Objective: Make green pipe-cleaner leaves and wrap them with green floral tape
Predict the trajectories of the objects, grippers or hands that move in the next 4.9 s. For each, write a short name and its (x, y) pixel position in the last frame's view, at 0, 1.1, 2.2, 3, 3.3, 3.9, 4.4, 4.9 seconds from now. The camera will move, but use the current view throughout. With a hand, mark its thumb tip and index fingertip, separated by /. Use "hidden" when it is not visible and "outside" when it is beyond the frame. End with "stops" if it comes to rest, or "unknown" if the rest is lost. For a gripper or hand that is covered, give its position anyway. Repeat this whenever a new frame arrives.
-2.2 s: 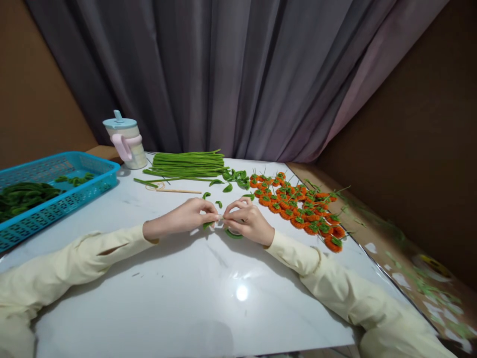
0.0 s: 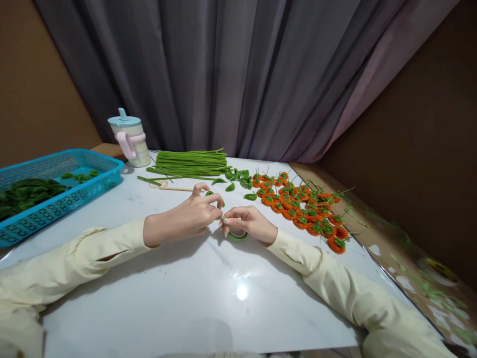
green pipe-cleaner leaf: hidden hidden (203, 225) (198, 237) (197, 239) (197, 248) (198, 253) (199, 258)
left hand: (204, 211)/(215, 220) (220, 212)/(214, 222) (226, 217)/(218, 225) (225, 228)/(216, 237) (220, 222)/(213, 232) (221, 229)/(212, 233) (223, 230)/(219, 239) (224, 238)/(213, 247)
right hand: (225, 220)/(223, 225) (228, 223)/(222, 224) (222, 221)/(220, 224) (219, 228)/(219, 232) (221, 227)/(221, 231) (231, 226)/(231, 236) (226, 234)/(229, 239) (229, 224)/(218, 223)

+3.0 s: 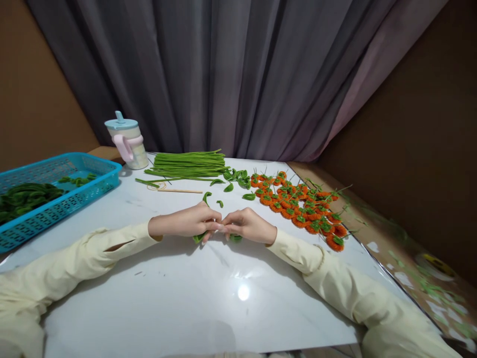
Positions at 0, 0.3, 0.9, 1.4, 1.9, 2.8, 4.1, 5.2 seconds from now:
green floral tape roll: (235, 237) (235, 235) (238, 235) (241, 235) (238, 231) (231, 224) (232, 221) (231, 220)
green pipe-cleaner leaf: (198, 238) (197, 240) (197, 249) (198, 253) (199, 258) (207, 205) hidden (234, 171)
left hand: (225, 228)/(215, 237) (219, 222)/(212, 233) (221, 229)/(212, 234) (223, 230)/(219, 239) (223, 238)/(213, 247) (215, 197)/(208, 199) (225, 223)/(229, 211) (236, 179)/(235, 171)
right hand: (219, 228)/(219, 233) (220, 227)/(221, 232) (230, 226)/(230, 236) (226, 234)/(229, 239) (229, 224)/(218, 224) (228, 208)/(223, 214) (249, 223)/(236, 205) (379, 273)/(373, 257)

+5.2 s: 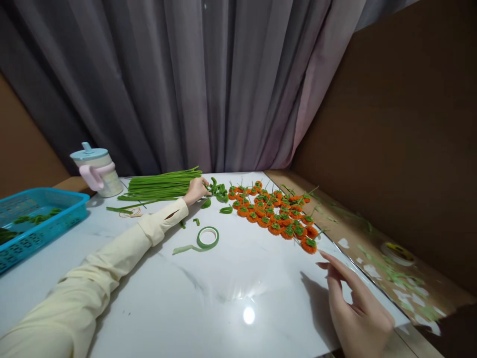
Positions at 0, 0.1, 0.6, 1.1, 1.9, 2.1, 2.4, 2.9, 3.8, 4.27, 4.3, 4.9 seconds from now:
green floral tape roll: (208, 237) (208, 237) (208, 237) (208, 240) (222, 239) (226, 239) (222, 233) stops
green pipe-cleaner leaf: (183, 224) (183, 224) (183, 224) (178, 225) (175, 225) (180, 219) (189, 216) (187, 220) (192, 222) (190, 223) (190, 223) (194, 224)
left hand: (211, 195)/(210, 187) (210, 198)/(211, 188) (190, 207)/(188, 208) (176, 228)/(187, 223) (173, 227)/(178, 225) (178, 219)/(181, 221) (187, 218)/(193, 215) (187, 223)/(191, 219) (188, 225)/(198, 222) (190, 224)/(196, 222) (190, 224)/(197, 223) (190, 230)/(197, 228)
right hand: (332, 271)/(327, 256) (331, 269)/(326, 256) (326, 266)/(318, 252) (192, 257)/(190, 244) (203, 233)/(209, 236) (198, 226)/(202, 223) (195, 217)/(199, 219) (193, 220)/(197, 223) (195, 218)/(199, 221) (196, 223)/(201, 219) (196, 223)/(201, 219) (196, 224)/(201, 223)

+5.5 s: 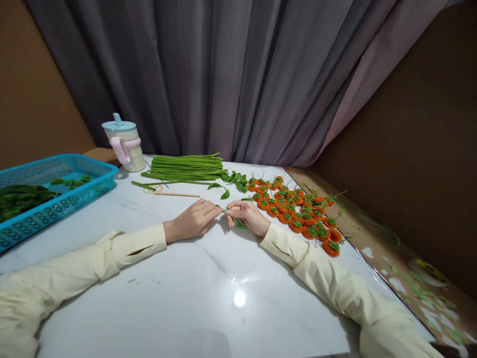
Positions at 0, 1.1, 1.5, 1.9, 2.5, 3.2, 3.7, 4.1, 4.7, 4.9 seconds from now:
green pipe-cleaner leaf: (220, 209) (219, 210) (212, 215) (218, 215) (205, 224) (208, 223) (204, 221) (210, 205) (215, 215) (212, 213)
left hand: (215, 216)/(223, 214) (222, 213)/(224, 214) (218, 215)/(221, 214) (217, 218)/(220, 217) (220, 218)/(220, 221) (219, 221)/(219, 226) (215, 224)/(214, 227) (219, 209)/(219, 206) (218, 216)/(219, 218) (220, 216)/(219, 219)
right hand: (227, 212)/(228, 213) (227, 214)/(229, 214) (225, 215)/(226, 218) (230, 221)/(222, 224) (220, 222)/(223, 226) (225, 222)/(221, 224) (222, 227)/(217, 228) (222, 221)/(221, 226) stops

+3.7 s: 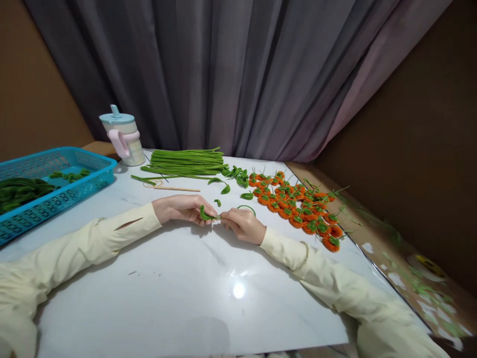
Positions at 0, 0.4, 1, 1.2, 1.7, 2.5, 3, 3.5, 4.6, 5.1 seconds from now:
green floral tape roll: (246, 212) (243, 216) (238, 222) (238, 223) (239, 218) (239, 223) (241, 216) (242, 211) hidden hidden
green pipe-cleaner leaf: (205, 215) (211, 199) (216, 209) (213, 207) (211, 203) hidden hidden (211, 211) (211, 215) (210, 219)
left hand: (216, 218)/(215, 220) (221, 202)/(220, 199) (219, 209)/(221, 212) (221, 210)/(220, 213) (220, 210)/(219, 212) (211, 208)/(220, 214) (217, 212)/(218, 218) (222, 198)/(218, 201) (220, 217)/(219, 216) (225, 211)/(218, 234)

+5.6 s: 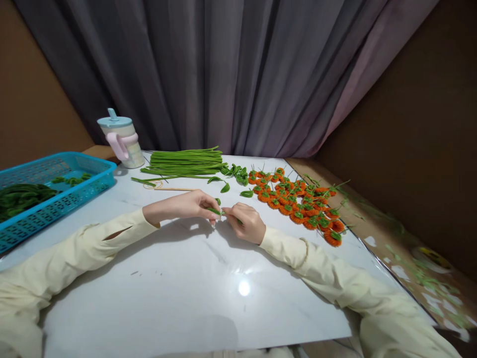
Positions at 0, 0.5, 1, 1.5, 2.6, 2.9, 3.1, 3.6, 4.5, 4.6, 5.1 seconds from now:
green pipe-cleaner leaf: (213, 210) (218, 210) hidden hidden hidden hidden hidden (191, 251) (181, 258) (180, 256) (187, 237)
left hand: (220, 218)/(219, 220) (219, 210)/(220, 212) (224, 219)/(224, 210) (215, 210)/(214, 219) (223, 215)/(211, 225) (218, 219)/(210, 228) (216, 226)/(208, 235) (218, 233)/(211, 242) (219, 258)/(201, 267) (221, 257)/(202, 267) (212, 224)/(201, 229)
right hand: (228, 214)/(222, 215) (228, 213)/(222, 215) (223, 215)/(222, 224) (220, 219)/(218, 224) (219, 223)/(218, 225) (220, 226)/(217, 227) (218, 230)/(219, 236) (220, 237)/(221, 243) (224, 261)/(224, 265) (225, 260)/(223, 264) (218, 231)/(216, 241)

